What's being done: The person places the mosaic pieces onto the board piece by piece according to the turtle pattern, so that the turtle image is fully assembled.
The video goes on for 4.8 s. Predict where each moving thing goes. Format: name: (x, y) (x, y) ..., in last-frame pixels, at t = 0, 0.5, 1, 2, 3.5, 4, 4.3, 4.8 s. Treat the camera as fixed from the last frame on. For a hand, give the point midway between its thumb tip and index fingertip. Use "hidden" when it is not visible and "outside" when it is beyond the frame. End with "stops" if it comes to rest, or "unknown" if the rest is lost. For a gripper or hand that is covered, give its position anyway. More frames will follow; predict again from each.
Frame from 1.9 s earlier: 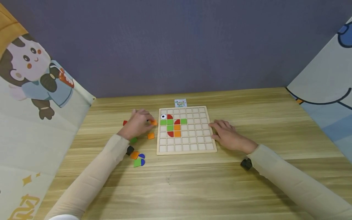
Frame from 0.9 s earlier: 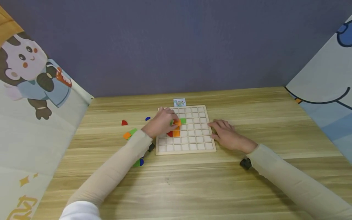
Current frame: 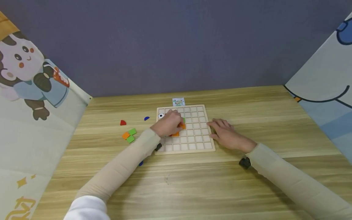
green square tile: (130, 139) (130, 139) (130, 139) (130, 139) (142, 130) (165, 129) (176, 128) (184, 130)
left hand: (184, 128) (184, 128) (167, 123) (136, 137) (142, 133) (165, 131) (176, 130) (185, 133)

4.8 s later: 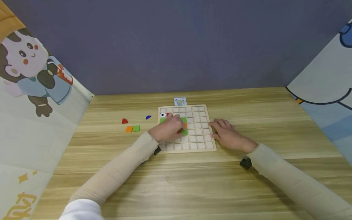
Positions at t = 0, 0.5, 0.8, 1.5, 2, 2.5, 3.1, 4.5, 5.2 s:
orange square tile: (150, 135) (150, 135) (150, 135) (150, 135) (150, 135) (150, 134) (163, 125) (192, 118) (191, 118)
left hand: (185, 135) (185, 135) (182, 133) (154, 130) (151, 138) (151, 137) (164, 128) (193, 120) (193, 120)

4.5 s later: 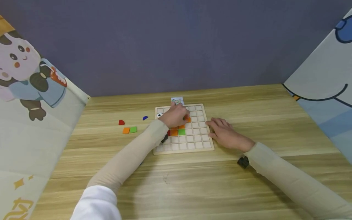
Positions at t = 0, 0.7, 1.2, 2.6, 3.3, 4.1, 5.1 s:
green square tile: (133, 130) (133, 130) hidden (135, 128) (149, 123) (181, 121) (190, 123)
left hand: (189, 122) (189, 122) (169, 116) (136, 130) (151, 125) (183, 126) (191, 126)

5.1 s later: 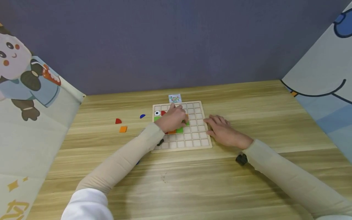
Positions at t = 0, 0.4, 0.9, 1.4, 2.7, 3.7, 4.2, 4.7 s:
orange square tile: (128, 154) (128, 154) (128, 154) (128, 154) (131, 149) (170, 125) (183, 127) (188, 129)
left hand: (188, 127) (185, 127) (158, 124) (137, 135) (132, 153) (172, 131) (186, 132) (191, 132)

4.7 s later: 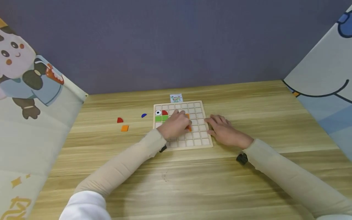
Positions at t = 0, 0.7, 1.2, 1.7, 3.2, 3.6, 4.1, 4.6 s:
red quarter-circle tile: (120, 120) (120, 120) (120, 120) (120, 120) (123, 118) (133, 115) (149, 115) (175, 116)
left hand: (191, 132) (179, 128) (157, 123) (126, 119) (123, 120) (133, 118) (150, 118) (176, 118)

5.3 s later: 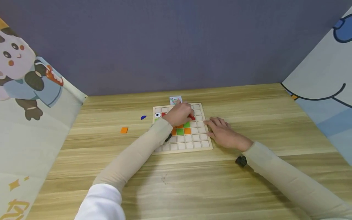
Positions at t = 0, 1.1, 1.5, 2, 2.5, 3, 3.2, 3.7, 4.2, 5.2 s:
orange square tile: (124, 130) (124, 130) (124, 130) (124, 130) (124, 130) (123, 131) (123, 131) (126, 131) (137, 128) (174, 120)
left hand: (194, 120) (190, 120) (171, 116) (146, 117) (128, 127) (123, 135) (123, 134) (126, 134) (137, 131) (175, 123)

